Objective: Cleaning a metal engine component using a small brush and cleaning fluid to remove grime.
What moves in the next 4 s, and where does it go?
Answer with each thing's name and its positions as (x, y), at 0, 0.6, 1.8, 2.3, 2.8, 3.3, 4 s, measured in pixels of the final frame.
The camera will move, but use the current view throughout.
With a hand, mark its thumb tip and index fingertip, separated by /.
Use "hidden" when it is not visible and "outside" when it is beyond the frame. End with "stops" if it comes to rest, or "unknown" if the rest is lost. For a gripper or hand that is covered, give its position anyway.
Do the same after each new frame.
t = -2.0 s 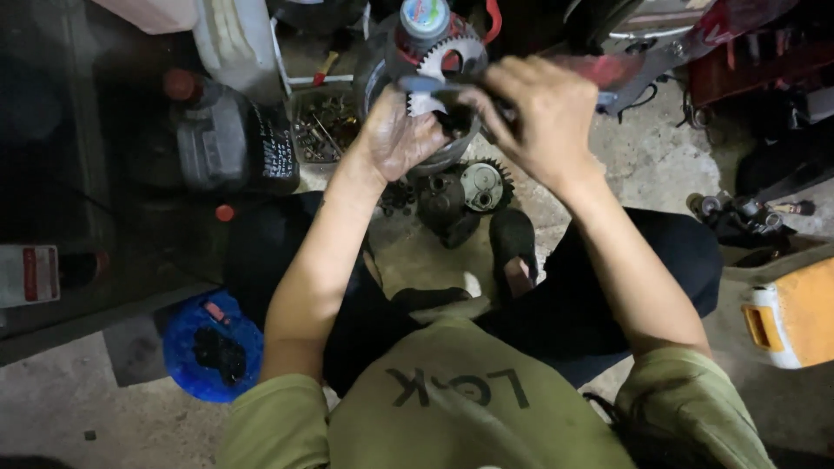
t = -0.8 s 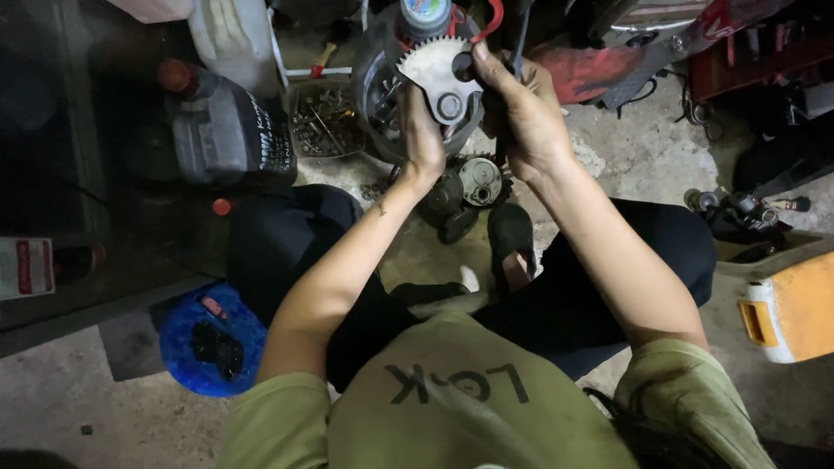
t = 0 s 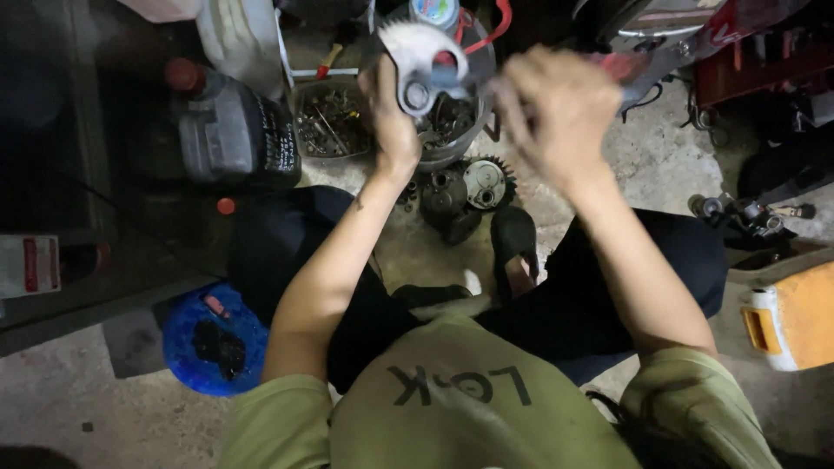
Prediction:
toothed metal sector gear with shaft: (421, 63) (459, 100) (448, 83) (458, 101) (406, 65) (411, 75) (395, 61)
blue toothbrush: (524, 89) (555, 81) (516, 104) (536, 66) (517, 99) (520, 90) (559, 46)
left hand: (382, 63)/(386, 52) (438, 66)/(465, 80) (421, 75)/(434, 83) (421, 71)/(446, 98) (379, 61)/(412, 37) (379, 63)/(431, 89) (344, 33)/(367, 7)
right hand: (483, 83)/(500, 92) (524, 88)/(556, 91) (494, 89)/(506, 103) (516, 64)/(522, 79) (515, 100)/(517, 105) (514, 88)/(519, 94) (544, 50)/(547, 62)

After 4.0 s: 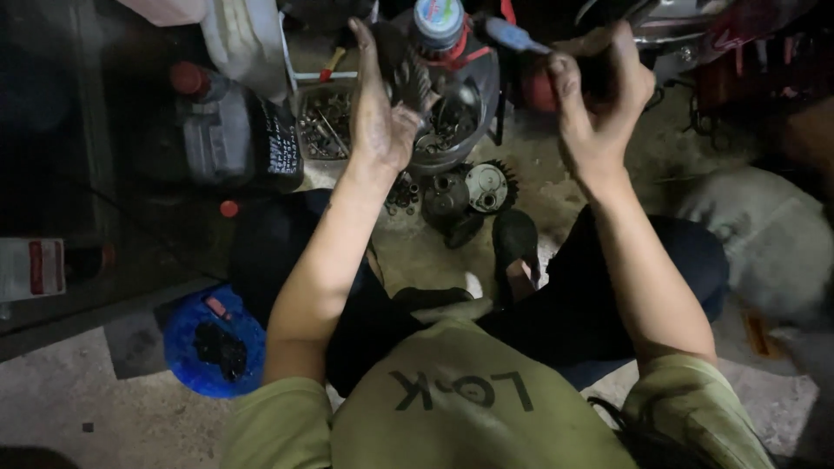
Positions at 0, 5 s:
blue toothbrush: (567, 57) (450, 133)
right hand: (553, 61)/(555, 72) (446, 147)/(435, 142)

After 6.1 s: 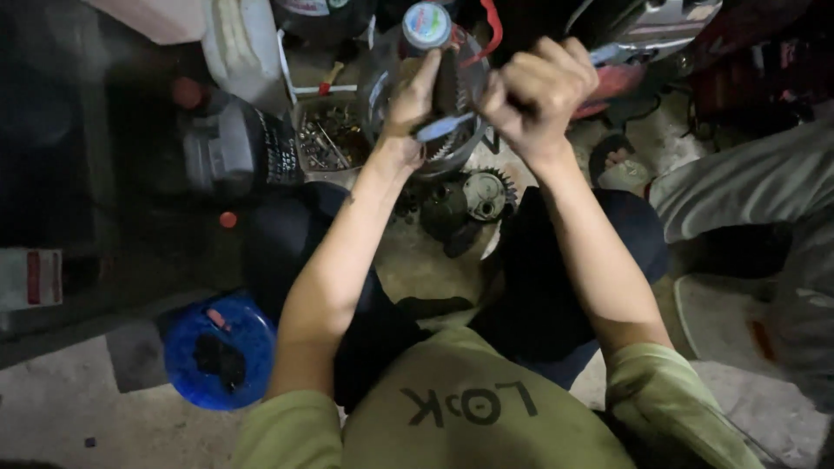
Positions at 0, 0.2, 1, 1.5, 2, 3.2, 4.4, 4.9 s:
toothed metal sector gear with shaft: (450, 89) (460, 100) (469, 100) (472, 112) (470, 113) (449, 12) (415, 24) (433, 22)
blue toothbrush: (515, 91) (575, 47) (567, 83) (580, 46) (592, 67) (545, 6) hidden (496, 64)
left hand: (435, 51)/(455, 51) (449, 47)/(477, 69) (473, 56)/(490, 77) (486, 66)/(511, 92) (495, 73)/(492, 96) (432, 29)/(431, 1) (393, 18)/(421, 11) (407, 26)/(436, 3)
right hand: (521, 64)/(527, 93) (576, 31)/(577, 58) (590, 41)/(582, 84) (583, 21)/(579, 66) (604, 29)/(596, 82) (538, 18)/outside (561, 56)/outside (501, 80)/(481, 32)

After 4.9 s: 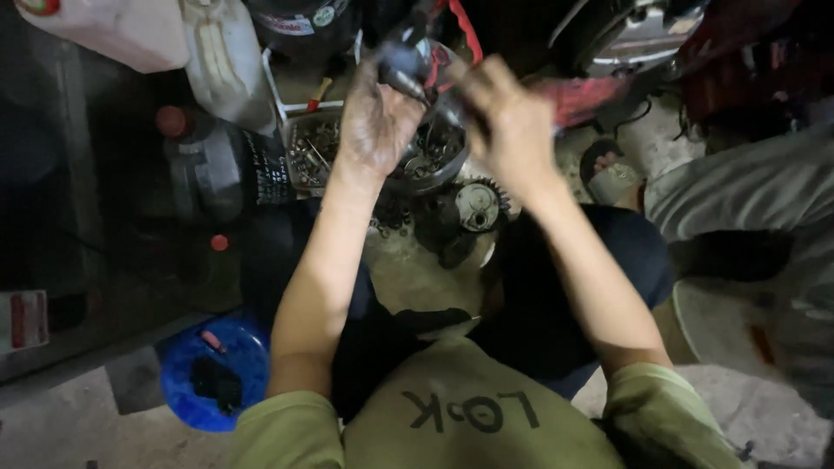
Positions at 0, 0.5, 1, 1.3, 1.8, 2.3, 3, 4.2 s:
toothed metal sector gear with shaft: (404, 55) (380, 37) (394, 63) (404, 78) (413, 77) (425, 61) (421, 50) (414, 50)
blue toothbrush: (469, 94) (427, 118) (497, 79) (497, 83) (487, 65) (463, 112) (516, 70) (523, 73)
left hand: (377, 61)/(406, 35) (349, 32)/(374, 1) (354, 33)/outside (386, 63)/(410, 47) (359, 31)/(434, 26) (421, 101)/(424, 52) (451, 90)/(434, 49) (427, 84)/(424, 65)
right hand: (475, 108)/(452, 63) (437, 138)/(424, 102) (456, 74)/(445, 79) (446, 78)/(444, 67) (467, 73)/(478, 69) (417, 110)/(451, 87) (494, 61)/(506, 68) (514, 65)/(507, 57)

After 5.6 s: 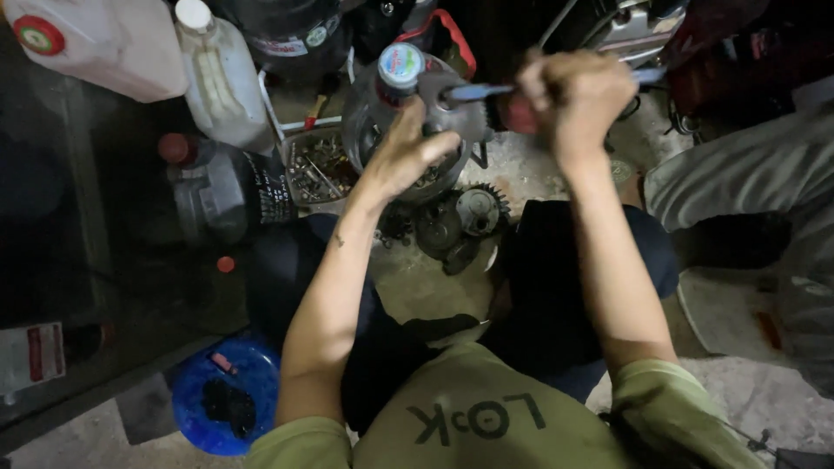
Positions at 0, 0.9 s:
toothed metal sector gear with shaft: (450, 109) (406, 167)
blue toothbrush: (550, 85) (496, 115)
left hand: (458, 136)/(457, 99) (414, 175)/(397, 142)
right hand: (537, 59)/(542, 108) (497, 85)/(516, 120)

